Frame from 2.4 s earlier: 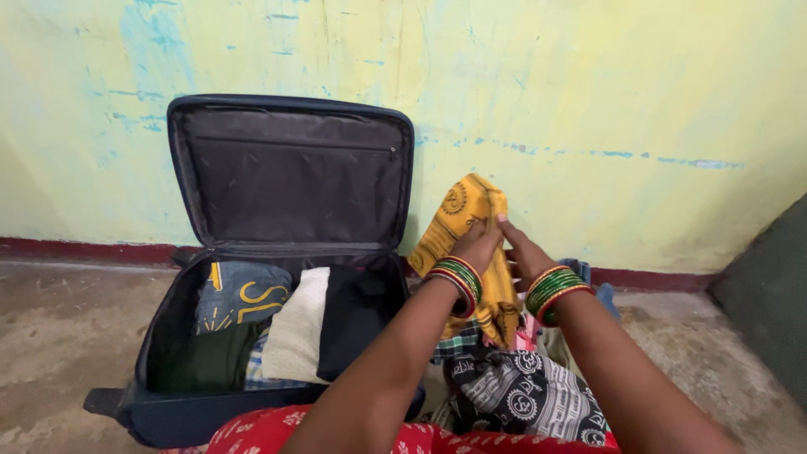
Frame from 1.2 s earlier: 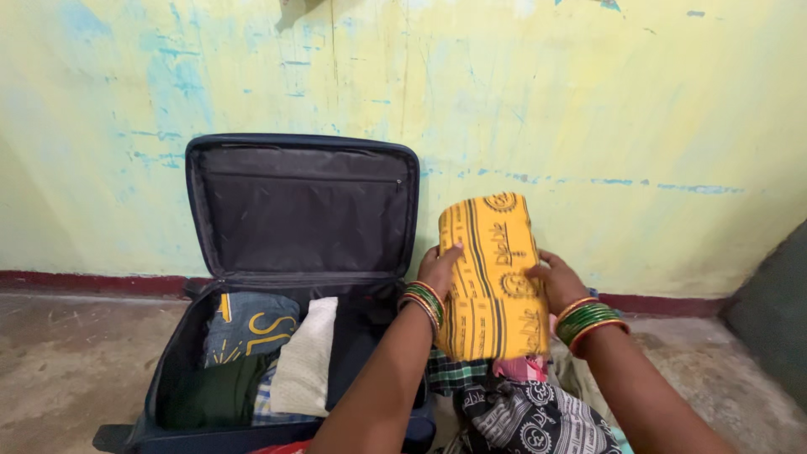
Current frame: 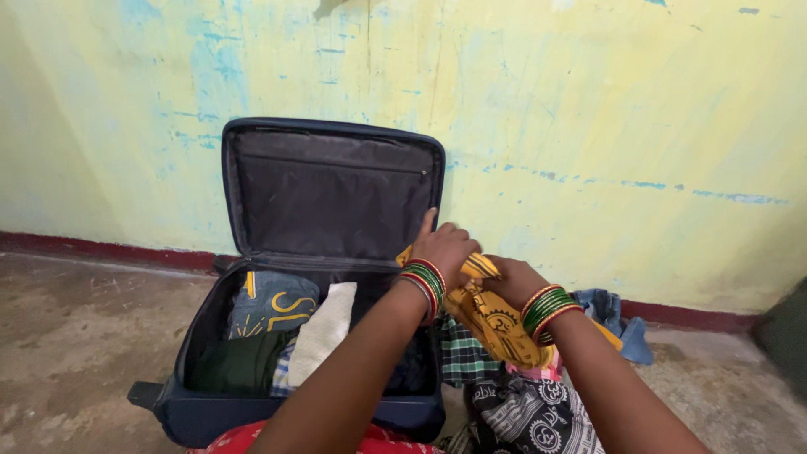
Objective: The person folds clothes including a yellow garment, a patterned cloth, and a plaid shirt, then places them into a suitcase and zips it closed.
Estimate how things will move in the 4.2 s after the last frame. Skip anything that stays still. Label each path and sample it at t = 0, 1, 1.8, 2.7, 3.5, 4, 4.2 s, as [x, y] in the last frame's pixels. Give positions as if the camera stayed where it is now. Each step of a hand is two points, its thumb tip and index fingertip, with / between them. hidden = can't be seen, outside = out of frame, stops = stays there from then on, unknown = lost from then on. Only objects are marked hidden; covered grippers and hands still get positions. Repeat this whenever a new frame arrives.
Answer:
yellow printed cloth: [485, 303] [355, 294] [269, 311] [276, 343] [283, 340] [288, 343] [272, 340]
left hand: [464, 282]/[475, 253] [313, 291]/[315, 264] [236, 340]/[243, 330] [275, 337]/[268, 302] [292, 307]/[281, 283] [303, 337]/[293, 305] [326, 319]/[310, 290]
right hand: [476, 282]/[479, 263] [408, 306]/[404, 279] [307, 331]/[297, 324] [304, 333]/[306, 309] [316, 312]/[326, 290] [324, 317]/[335, 295] [349, 307]/[355, 288]

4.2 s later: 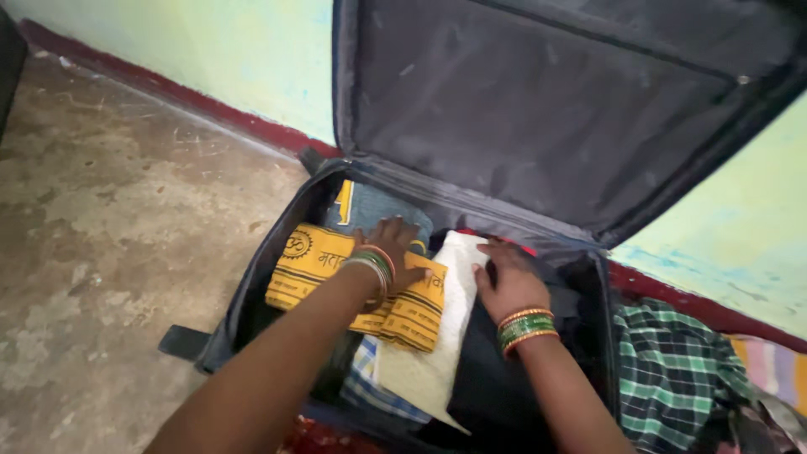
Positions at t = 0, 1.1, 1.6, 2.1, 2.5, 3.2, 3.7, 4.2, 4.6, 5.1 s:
left hand: [433, 277]/[416, 223] [507, 336]/[500, 284] [495, 317]/[479, 278] [673, 260]/[688, 260] [804, 345]/outside [772, 420]/[740, 428] outside outside outside outside
right hand: [471, 270]/[483, 241] [508, 324]/[542, 295] [524, 312]/[544, 291] outside outside [747, 450]/[748, 451] outside outside outside outside

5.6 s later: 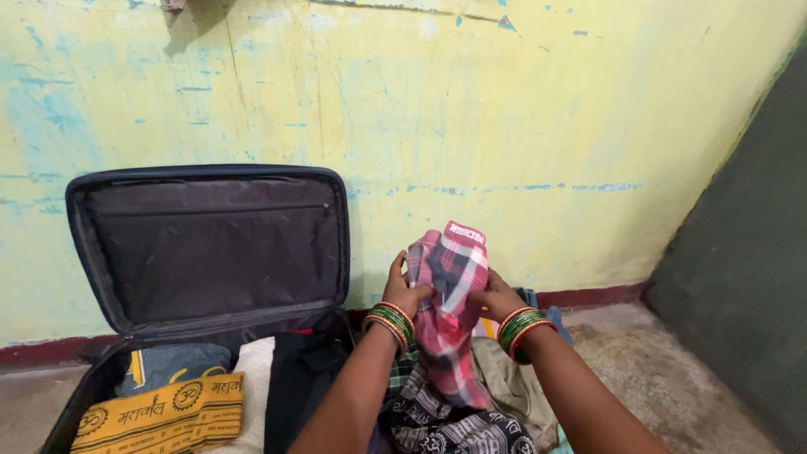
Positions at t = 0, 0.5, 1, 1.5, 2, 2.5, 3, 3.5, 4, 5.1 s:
pink plaid shirt: [449, 303] [444, 311] [441, 327] [411, 316] [417, 322] [424, 316] [430, 303] [436, 305] [452, 289] [463, 330]
left hand: [431, 288]/[406, 254] [419, 270]/[395, 250] [427, 278]/[426, 235] [396, 277]/[403, 237] [421, 269]/[401, 241] [408, 256]/[406, 245] [397, 256]/[396, 250] [371, 230]/[369, 218] [382, 238]/[378, 243] [397, 248]/[390, 256]
right hand: [472, 296]/[472, 275] [495, 317]/[471, 314] [460, 247]/[451, 256] [434, 261]/[442, 237] [423, 258]/[428, 257] [445, 229]/[445, 233] [468, 221]/[465, 220] [489, 279]/[497, 258] [538, 207]/[541, 206] [531, 246]/[531, 249]

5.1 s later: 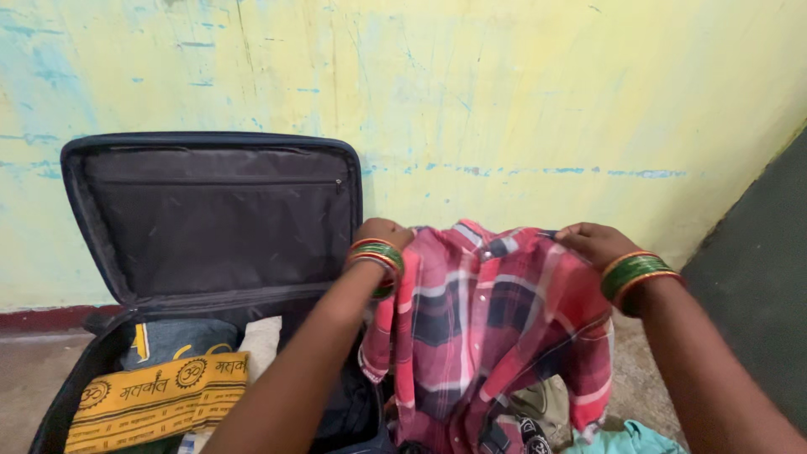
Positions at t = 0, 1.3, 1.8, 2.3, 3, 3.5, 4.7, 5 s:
pink plaid shirt: [479, 325] [474, 292] [477, 272] [475, 256] [484, 270] [481, 286] [507, 224] [497, 229]
left hand: [411, 233]/[403, 240] [465, 223]/[457, 186] [402, 199]/[405, 199] [388, 150]/[389, 156] [440, 187]/[470, 215] [475, 229]/[481, 217] [533, 288]/[471, 241] [464, 265]/[458, 264]
right hand: [561, 237]/[560, 241] [494, 214]/[494, 198] [529, 199]/[529, 180] [545, 178]/[523, 171] [539, 164]/[502, 163] [521, 183]/[502, 195] [514, 204]/[513, 195] [522, 178]/[515, 185]

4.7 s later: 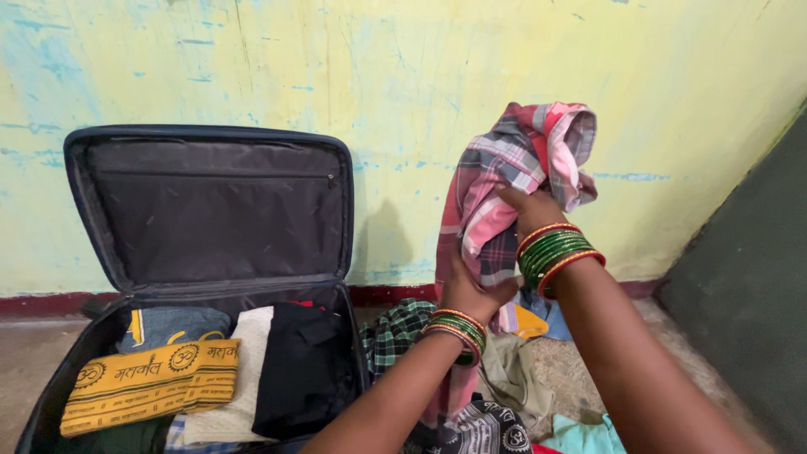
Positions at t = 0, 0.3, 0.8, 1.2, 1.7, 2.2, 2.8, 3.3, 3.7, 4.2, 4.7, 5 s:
pink plaid shirt: [494, 221] [486, 226] [420, 287] [443, 271] [462, 255] [457, 247] [458, 257] [457, 286] [463, 291] [468, 321] [453, 306] [426, 301]
left hand: [516, 282]/[460, 237] [454, 260]/[448, 260] [393, 237]/[395, 227] [454, 249]/[458, 236] [480, 295]/[450, 232] [450, 298]/[443, 273] [412, 271]/[397, 255] [432, 287]/[425, 248] [440, 288]/[441, 243] [460, 298]/[458, 266] [442, 285]/[436, 254] [468, 316]/[463, 272]
right hand: [502, 202]/[502, 194] [509, 177]/[504, 184] [468, 266]/[453, 305] [480, 215]/[456, 245] [502, 207]/[485, 218] [489, 202]/[474, 214] [514, 247]/[503, 254] [482, 280]/[507, 292] [485, 258]/[488, 236] [475, 262]/[474, 263] [470, 245]/[477, 279] [456, 261]/[457, 284]

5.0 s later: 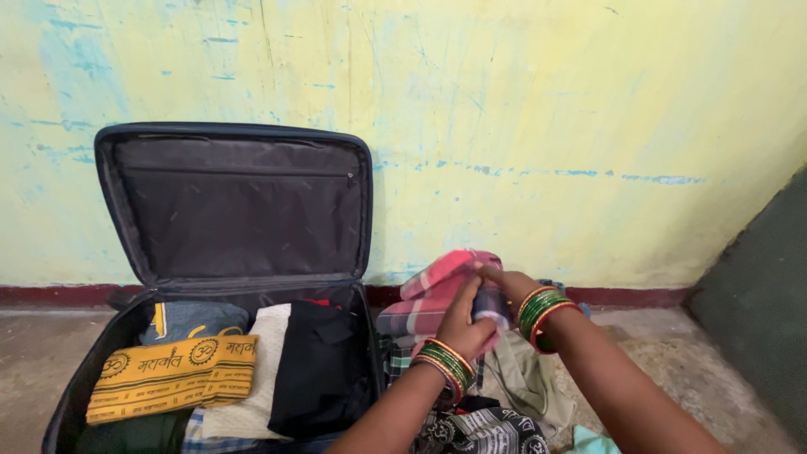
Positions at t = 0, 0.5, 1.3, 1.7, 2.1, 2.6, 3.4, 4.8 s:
pink plaid shirt: [444, 303] [431, 313] [291, 323] [280, 357] [259, 359] [248, 344] stops
left hand: [486, 320]/[483, 275] [412, 281]/[406, 278] [248, 311]/[244, 317] [245, 336]/[220, 335] [275, 366]/[262, 343] [271, 368]/[254, 341] [249, 374]/[215, 356] [229, 178]/[233, 138]
right hand: [476, 264]/[476, 286] [444, 259]/[446, 253] [366, 296]/[365, 291] [359, 327]/[370, 313] [290, 379]/[305, 343] [301, 371]/[314, 340] [319, 374]/[335, 343] [292, 166]/[287, 139]

